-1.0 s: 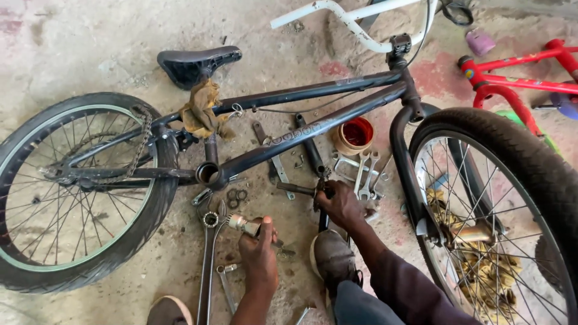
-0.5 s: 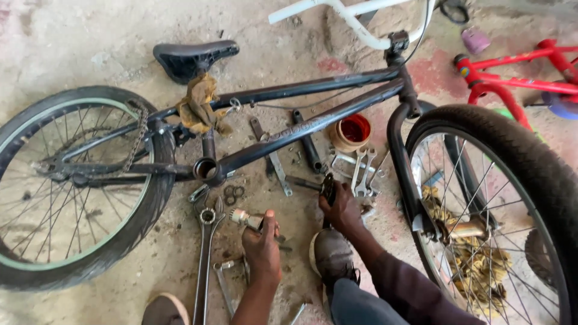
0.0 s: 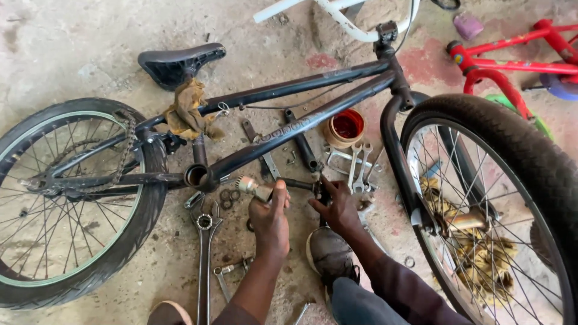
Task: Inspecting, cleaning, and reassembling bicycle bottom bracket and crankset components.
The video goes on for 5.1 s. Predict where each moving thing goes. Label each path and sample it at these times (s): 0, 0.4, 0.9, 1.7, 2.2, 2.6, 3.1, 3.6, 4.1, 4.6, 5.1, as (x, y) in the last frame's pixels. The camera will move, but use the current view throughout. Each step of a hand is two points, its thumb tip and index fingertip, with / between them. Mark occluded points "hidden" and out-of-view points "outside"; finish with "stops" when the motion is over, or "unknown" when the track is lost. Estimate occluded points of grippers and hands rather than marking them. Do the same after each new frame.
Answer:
short metal driver tool with white ribbed end: (256, 190) (261, 187) (296, 141) (314, 139) (313, 143) (325, 144) (329, 145) (327, 154) (317, 135) (328, 132) (328, 141)
claw hammer: (368, 227) (368, 227) (368, 231) (367, 235) (370, 229) (358, 199) (335, 177) (336, 182) (369, 180) (362, 164) (367, 161)
left hand: (278, 184)/(285, 200) (282, 182)/(290, 196) (320, 142)/(318, 156) (336, 146)/(325, 156) (334, 153)/(326, 161) (344, 158)/(330, 163) (347, 163)/(336, 170) (343, 170)/(338, 178) (333, 144)/(326, 139) (343, 145)/(333, 145) (344, 157)/(335, 165)
right hand: (310, 203)/(323, 177) (313, 202)/(325, 177) (329, 213)/(350, 189) (366, 251)/(379, 239) (379, 239)/(384, 243) (385, 210)/(376, 212) (375, 186)/(369, 195) (370, 191)/(366, 205) (393, 192)/(375, 194) (388, 179)/(369, 180) (389, 177)/(369, 177)

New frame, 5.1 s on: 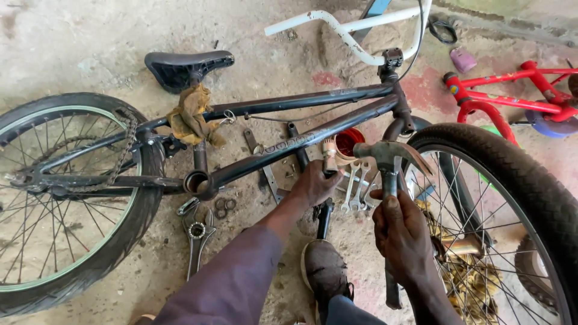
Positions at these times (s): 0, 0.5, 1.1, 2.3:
claw hammer: (389, 182) (391, 182) (375, 183) (378, 172)

